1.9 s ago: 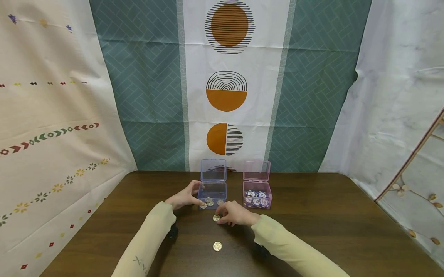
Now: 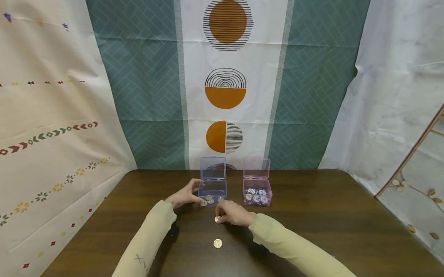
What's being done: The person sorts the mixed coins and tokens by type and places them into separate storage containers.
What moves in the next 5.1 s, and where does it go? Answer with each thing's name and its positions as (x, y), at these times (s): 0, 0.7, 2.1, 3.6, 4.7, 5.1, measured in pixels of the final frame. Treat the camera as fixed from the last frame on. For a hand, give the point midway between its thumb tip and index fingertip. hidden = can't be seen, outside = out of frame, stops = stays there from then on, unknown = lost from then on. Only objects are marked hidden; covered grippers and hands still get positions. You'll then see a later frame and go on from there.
gold coin: (217, 219) (217, 210) (221, 178) hidden hidden hidden
right hand: (214, 220) (214, 211) (218, 179) (214, 185) (215, 222) (215, 232)

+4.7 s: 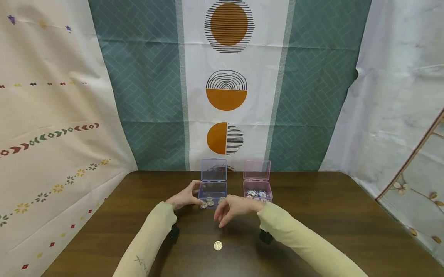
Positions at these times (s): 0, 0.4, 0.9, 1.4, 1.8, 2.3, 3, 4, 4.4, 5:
gold coin: (218, 245) (218, 245) (217, 245) (217, 245) (217, 244) (217, 239) (215, 219) (221, 186) (220, 180) hidden
right hand: (215, 224) (216, 235) (214, 243) (214, 246) (214, 245) (213, 239) (213, 219) (220, 185) (219, 179) (219, 178)

